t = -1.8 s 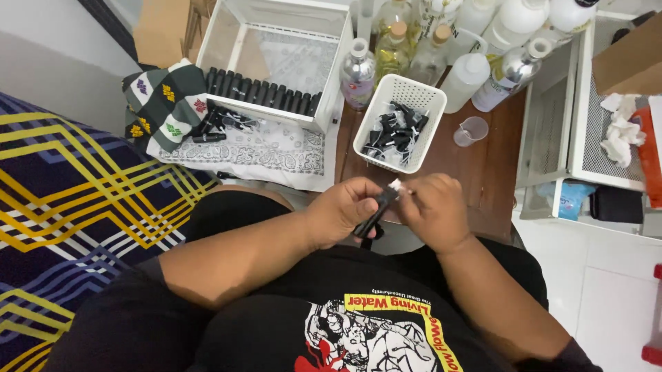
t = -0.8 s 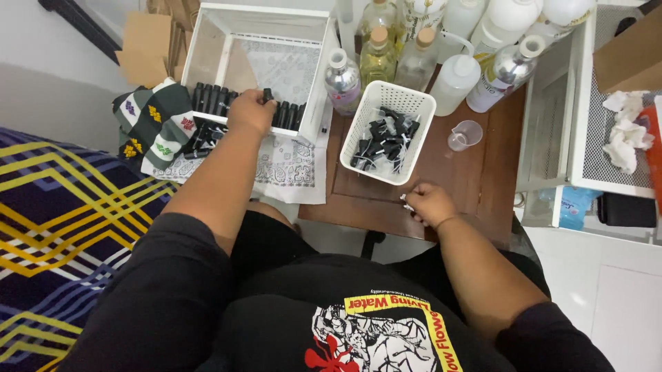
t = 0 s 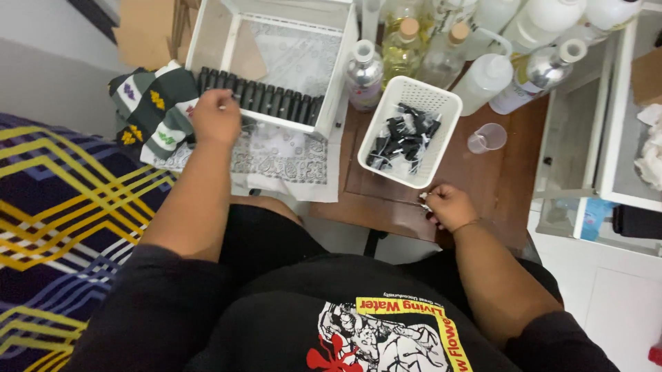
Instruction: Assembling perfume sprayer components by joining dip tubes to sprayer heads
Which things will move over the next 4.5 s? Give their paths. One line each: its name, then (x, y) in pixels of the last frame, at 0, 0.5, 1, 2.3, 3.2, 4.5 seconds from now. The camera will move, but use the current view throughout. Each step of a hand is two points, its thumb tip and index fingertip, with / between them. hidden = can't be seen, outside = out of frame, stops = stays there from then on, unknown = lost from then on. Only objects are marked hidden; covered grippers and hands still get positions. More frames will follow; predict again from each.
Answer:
small black spray bottle: (203, 142) (202, 140) (233, 145) (397, 289) (378, 265) (373, 257)
small white tissue wad: (425, 202) (427, 199) (426, 200) (413, 268) (381, 266) (367, 265)
left hand: (227, 96)/(229, 95) (209, 145)/(200, 130) (235, 150)/(240, 144) (406, 319)/(395, 253) (365, 259)/(388, 228) (363, 234)/(382, 229)
right hand: (428, 200)/(428, 202) (430, 196)/(430, 198) (429, 196)/(430, 198) (425, 278)/(422, 274) (390, 278)/(391, 266) (369, 279)/(368, 270)

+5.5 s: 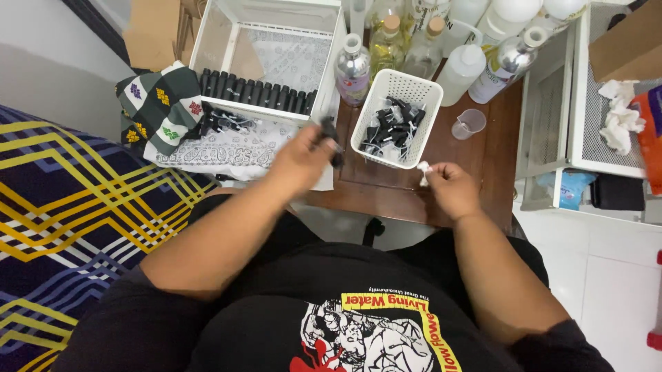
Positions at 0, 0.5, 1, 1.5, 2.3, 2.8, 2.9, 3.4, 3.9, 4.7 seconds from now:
small black spray bottle: (331, 142) (284, 83) hidden hidden hidden hidden hidden hidden hidden hidden
small black spray bottle: hidden hidden hidden hidden hidden hidden (192, 125) (219, 133) (246, 129) (395, 214)
small white tissue wad: (423, 172) (425, 179) (427, 180) (428, 180) (430, 179) (431, 179) (431, 179) (431, 179) (451, 165) (407, 216)
left hand: (334, 145)/(330, 141) (290, 89)/(284, 91) (289, 102)/(286, 101) (229, 120)/(231, 126) (226, 132)/(208, 120) (203, 131)/(189, 127) (194, 131)/(179, 130) (225, 135)/(218, 128) (248, 123)/(261, 128) (391, 212)/(389, 210)
right hand: (429, 173)/(429, 172) (425, 176)/(427, 175) (429, 178)/(428, 179) (431, 177)/(433, 178) (434, 176)/(436, 177) (434, 176)/(435, 178) (434, 175)/(437, 176) (435, 175)/(437, 177) (451, 162)/(453, 162) (417, 227)/(414, 216)

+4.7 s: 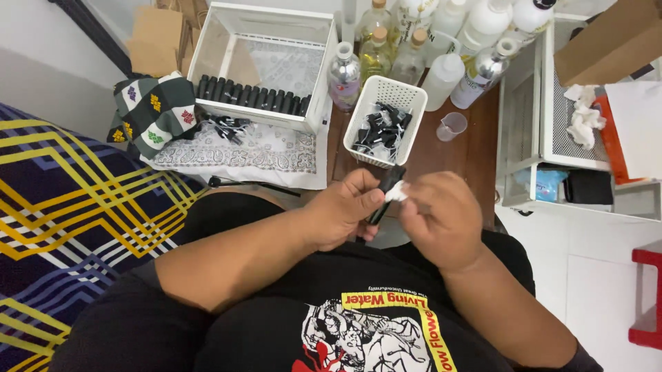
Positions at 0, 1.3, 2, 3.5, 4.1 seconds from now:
small black spray bottle: (385, 194) (379, 195) (371, 202) (367, 207) (368, 201)
small white tissue wad: (396, 192) (375, 212) (366, 213) (368, 209) (366, 206)
left hand: (381, 192)/(379, 192) (371, 188)/(379, 189) (364, 189)/(378, 195) (364, 177)/(374, 194) (367, 174)/(377, 188)
right hand: (405, 202)/(402, 192) (380, 220)/(381, 211) (371, 224)/(373, 220) (376, 214)/(377, 210) (371, 215)/(370, 209)

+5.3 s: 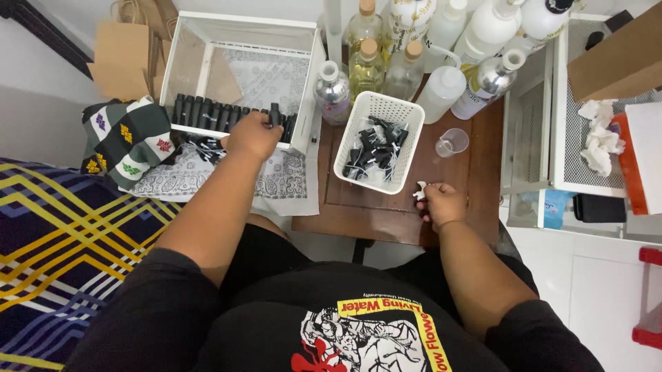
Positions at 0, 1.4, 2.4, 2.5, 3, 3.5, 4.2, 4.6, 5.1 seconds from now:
small white tissue wad: (420, 191) (420, 192) (419, 194) (420, 196) (433, 198) (438, 207) (387, 222) (355, 231) (343, 235)
black sprayer head with dip tube: hidden hidden hidden hidden hidden (251, 159) (322, 193) (344, 213) (340, 220)
left hand: (282, 129)/(271, 124) (218, 166)/(205, 149) (230, 165)/(229, 160) (234, 162)/(229, 159) (242, 162)/(240, 154) (256, 167)/(256, 153) (316, 193)/(316, 187) (344, 219)/(349, 213) (342, 215)/(341, 233)
right hand: (425, 188)/(426, 190) (424, 189)/(425, 189) (423, 190)/(424, 190) (423, 191)/(425, 191) (437, 192)/(439, 191) (440, 198)/(438, 193) (359, 216)/(361, 210) (343, 214)/(346, 207) (327, 214)/(330, 223)

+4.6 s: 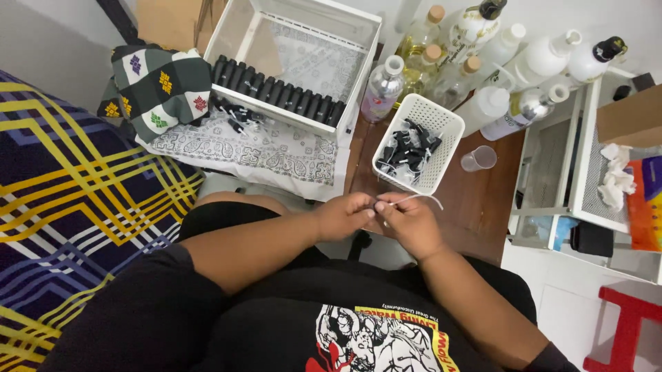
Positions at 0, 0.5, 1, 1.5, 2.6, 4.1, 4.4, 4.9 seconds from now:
small white tissue wad: (386, 223) (381, 224) (427, 209) hidden (446, 201) (334, 157) (329, 134) (325, 127)
black sprayer head with dip tube: (378, 204) (376, 209) (424, 196) (421, 205) (441, 214) stops
small clear plastic cap: hidden hidden (323, 155) (331, 169) (326, 169) (332, 161) (326, 137) (320, 131)
left hand: (374, 210)/(378, 206) (372, 206)/(367, 224) (323, 150)/(334, 159) (341, 177)/(336, 163) (337, 176)/(330, 166) (341, 165)/(341, 154) (327, 138)/(334, 131) (319, 130)/(330, 120)
right hand: (378, 204)/(379, 199) (368, 201)/(368, 210) (425, 191)/(426, 193) (412, 209)/(419, 205) (442, 206)/(441, 205) (342, 160)/(340, 154) (327, 140)/(321, 126) (332, 129)/(326, 121)

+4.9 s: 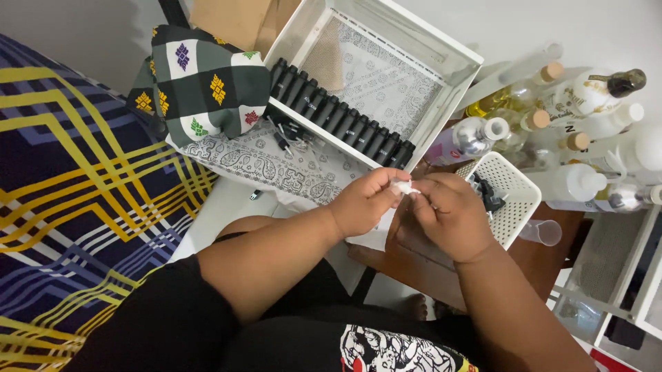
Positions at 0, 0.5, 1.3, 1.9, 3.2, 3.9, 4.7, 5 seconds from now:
small white tissue wad: (405, 188) (411, 184) (406, 198) (405, 195) (415, 227) (462, 270) (502, 299) hidden
small clear plastic cap: (395, 187) (400, 181) (399, 197) (396, 193) (400, 227) (406, 224) hidden hidden
left hand: (396, 188)/(409, 175) (396, 175)/(405, 175) (403, 200)/(419, 197) (403, 198)/(407, 188) (422, 240)/(424, 227) (417, 231)/(416, 216) (471, 245)/(468, 217) (442, 239)/(438, 231)
right hand: (413, 193)/(410, 183) (404, 195)/(409, 176) (411, 201)/(408, 202) (411, 203)/(409, 202) (420, 233)/(421, 229) (471, 274)/(471, 269) (504, 286)/(504, 280) (479, 284)/(486, 274)

